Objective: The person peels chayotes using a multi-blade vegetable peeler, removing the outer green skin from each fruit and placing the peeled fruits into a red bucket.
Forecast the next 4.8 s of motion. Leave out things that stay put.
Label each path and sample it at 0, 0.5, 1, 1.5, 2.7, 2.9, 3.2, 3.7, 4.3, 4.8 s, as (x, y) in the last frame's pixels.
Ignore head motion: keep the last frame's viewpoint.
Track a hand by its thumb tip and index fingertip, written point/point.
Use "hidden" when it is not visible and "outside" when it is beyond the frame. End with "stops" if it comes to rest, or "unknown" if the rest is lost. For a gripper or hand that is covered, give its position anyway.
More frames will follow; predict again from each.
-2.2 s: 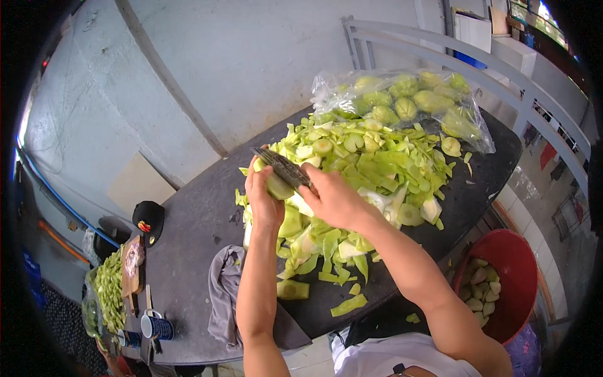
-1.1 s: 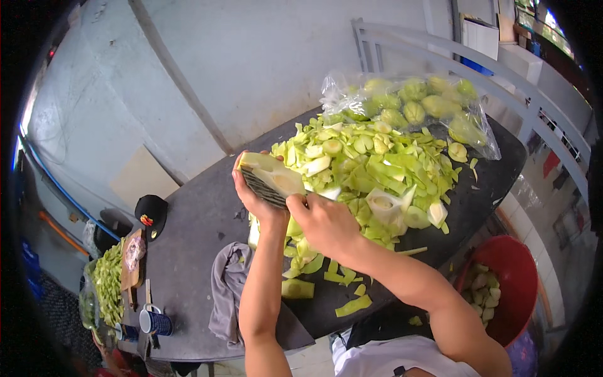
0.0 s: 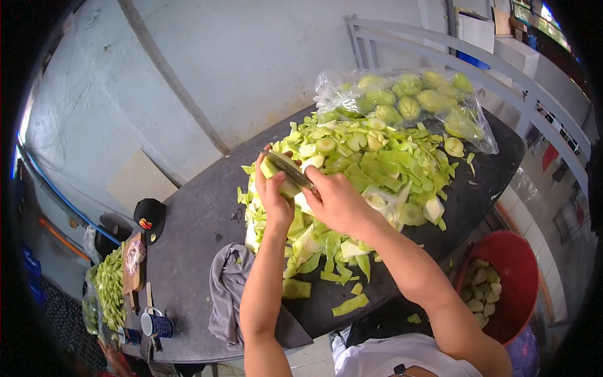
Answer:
striped cleaver knife: (290, 172) (301, 177) (300, 178) (307, 170) (284, 177) (306, 154) (303, 151) (299, 161) (299, 166) (302, 156)
peeled chayote half: (280, 176) (261, 180) (266, 185) (268, 175) (263, 173) (256, 173) (263, 171) (246, 169) (216, 181) (477, 251)
left hand: (273, 171)/(269, 146) (241, 182)/(262, 149) (256, 185)/(277, 154) (267, 173)/(268, 144) (281, 182)/(269, 155) (274, 184)/(262, 155) (277, 184)/(266, 156) (265, 173)/(251, 149) (214, 161)/(213, 155) (492, 253)/(480, 227)
right hand: (304, 190)/(310, 184) (313, 187)/(318, 186) (314, 188)/(322, 188) (321, 180)/(324, 178) (319, 179)/(318, 180) (330, 166)/(330, 168) (329, 171)/(329, 167) (330, 173)/(329, 170) (332, 176)/(328, 170) (326, 173)/(328, 164)

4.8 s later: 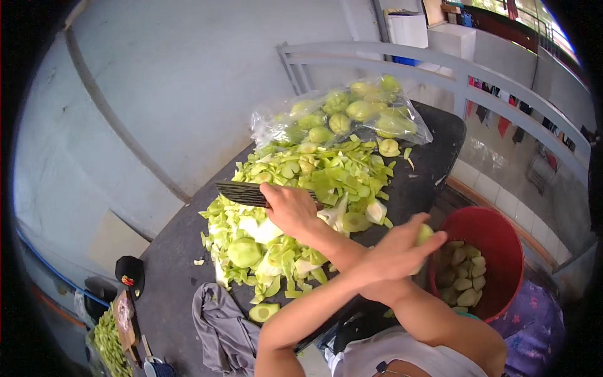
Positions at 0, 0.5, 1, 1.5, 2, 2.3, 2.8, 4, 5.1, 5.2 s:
striped cleaver knife: (245, 193) (262, 169) (267, 167) (269, 168) (243, 218) (247, 220) (249, 218) (249, 207) (248, 204) (253, 193)
peeled chayote half: (244, 252) (244, 252) (255, 246) (246, 232) (201, 225) (203, 226) (207, 226) (234, 226) (233, 223) (218, 219)
left hand: (436, 237)/(422, 216) (269, 234)/(265, 206) (263, 260)/(248, 231) (255, 245)/(238, 220) (177, 227)/(200, 204) (178, 226)/(204, 203) (184, 227)/(205, 203) (209, 211)/(229, 196) (210, 213)/(227, 201) (192, 217)/(209, 199)
right hand: (269, 204)/(269, 196) (284, 186)/(289, 178) (284, 183)/(291, 178) (283, 179)/(294, 178) (253, 216)/(266, 223) (252, 218)/(271, 225) (255, 216)/(273, 223) (256, 209)/(273, 219) (252, 209)/(266, 219) (257, 199)/(267, 209)

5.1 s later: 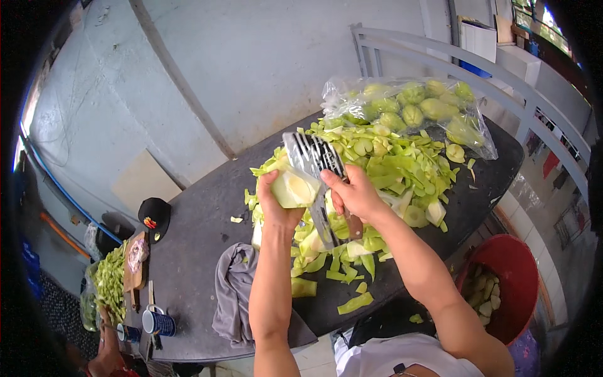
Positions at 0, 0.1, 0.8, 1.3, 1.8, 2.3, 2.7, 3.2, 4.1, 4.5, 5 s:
striped cleaver knife: (316, 170) (325, 159) (276, 211) (276, 201) (277, 196) (274, 199) (269, 189) (297, 167) (339, 144) (325, 144) (465, 93)
peeled chayote half: (294, 187) (278, 178) (253, 180) (264, 177) (267, 175) (267, 177) (282, 178) (283, 183) (284, 194) (477, 267) hidden
left hand: (271, 170)/(291, 161) (249, 170)/(271, 155) (219, 184)/(235, 164) (231, 178)/(248, 161) (233, 178)/(252, 162) (237, 177)/(256, 161) (262, 174)/(266, 162) (255, 171)/(278, 159) (256, 175)/(283, 162) (491, 230)/(495, 248) (461, 171)/(461, 167)
right hand: (319, 176)/(331, 190) (329, 167)/(335, 179) (308, 221)/(305, 217) (305, 218)/(304, 211) (306, 215)/(305, 207) (305, 216)/(303, 208) (304, 214)/(300, 200) (313, 187)/(319, 182) (344, 157)/(347, 154) (333, 153)/(337, 151) (458, 98)/(459, 104)

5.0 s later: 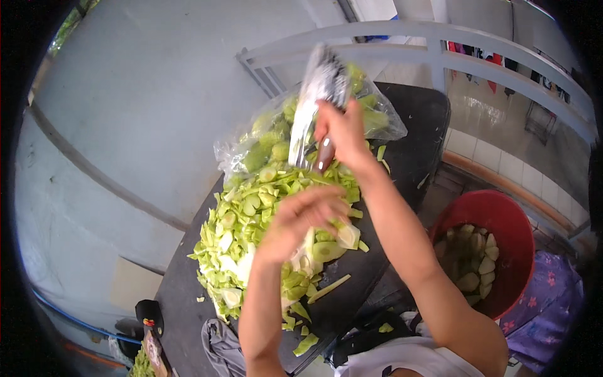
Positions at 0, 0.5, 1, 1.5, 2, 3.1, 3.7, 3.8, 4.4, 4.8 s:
striped cleaver knife: (320, 94) (352, 84) (354, 77) (352, 78) (337, 87) (196, 292) (212, 286) (212, 253) (223, 239) (202, 284)
whole green chayote: (298, 135) (298, 135) (298, 135) (303, 135) (303, 142) (181, 276) (190, 276) (194, 278) (192, 271) (192, 277)
clear plastic bag of chayotes: (300, 127) (300, 127) (307, 111) (308, 117) stops
left hand: (328, 208)/(341, 191) (269, 135)/(303, 128) (286, 113)/(293, 91) (309, 132)/(294, 127) (304, 134)/(297, 140) (203, 287)/(179, 265) (213, 288)/(185, 263) (213, 288)/(187, 262) (167, 278)/(189, 259) (192, 282)/(196, 261)
right hand: (313, 106)/(318, 111) (347, 93)/(352, 95) (351, 95)/(357, 93) (349, 96)/(356, 99) (341, 103)/(348, 106) (217, 284)/(207, 283) (228, 269)/(222, 270) (233, 252)/(230, 253) (245, 242)/(243, 240) (222, 275)/(218, 274)

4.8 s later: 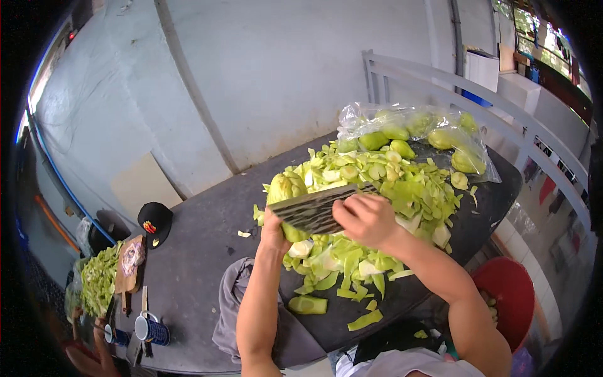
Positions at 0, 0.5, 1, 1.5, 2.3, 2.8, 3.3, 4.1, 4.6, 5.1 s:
striped cleaver knife: (313, 210) (332, 189) (347, 174) (327, 205) (348, 180) (347, 184) (346, 193) (340, 191) (312, 189) (320, 209)
whole green chayote: (288, 200) (305, 208) (305, 203) (305, 198) (308, 201) (310, 216) (314, 216) (289, 213) (286, 187) (307, 184)
left hand: (287, 205)/(294, 189) (308, 216)/(313, 201) (312, 219)/(309, 194) (319, 218)/(295, 189) (322, 218)/(299, 186) (315, 240)/(291, 208) (319, 224)/(329, 189) (286, 208)/(281, 197) (268, 180)/(287, 169) (284, 182)/(308, 177)
right hand: (344, 211)/(343, 207) (354, 199)/(354, 199) (373, 192)/(371, 189) (357, 209)/(353, 205) (371, 194)/(370, 190) (373, 195)/(370, 190) (368, 204)/(364, 192) (361, 205)/(363, 195) (345, 201)/(340, 189) (350, 214)/(345, 203)

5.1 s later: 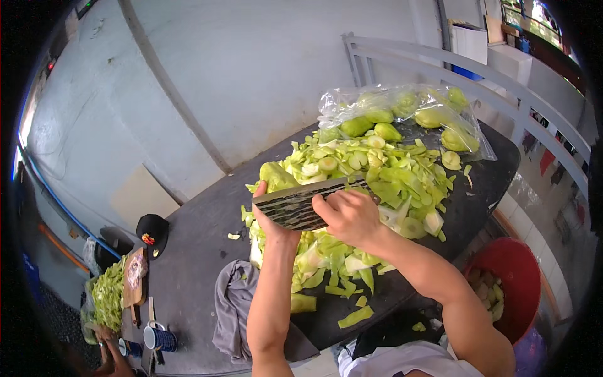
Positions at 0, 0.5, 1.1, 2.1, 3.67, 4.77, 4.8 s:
striped cleaver knife: (297, 207) (300, 200) (313, 180) (305, 206) (300, 216) (319, 170) (315, 174)
whole green chayote: (279, 184) (281, 183) (294, 192) (290, 180) (278, 190) (293, 191) (291, 192)
left hand: (258, 183)/(284, 175) (262, 189)/(277, 176) (276, 185)/(295, 175) (269, 185)/(287, 176) (257, 185)/(283, 178) (273, 185)/(293, 170) (272, 185)/(292, 170)
right hand: (329, 210)/(321, 199) (334, 202)/(332, 201) (344, 193)/(341, 185) (339, 202)/(336, 201) (328, 215)/(320, 204) (343, 188)/(346, 181) (342, 191)/(344, 184)

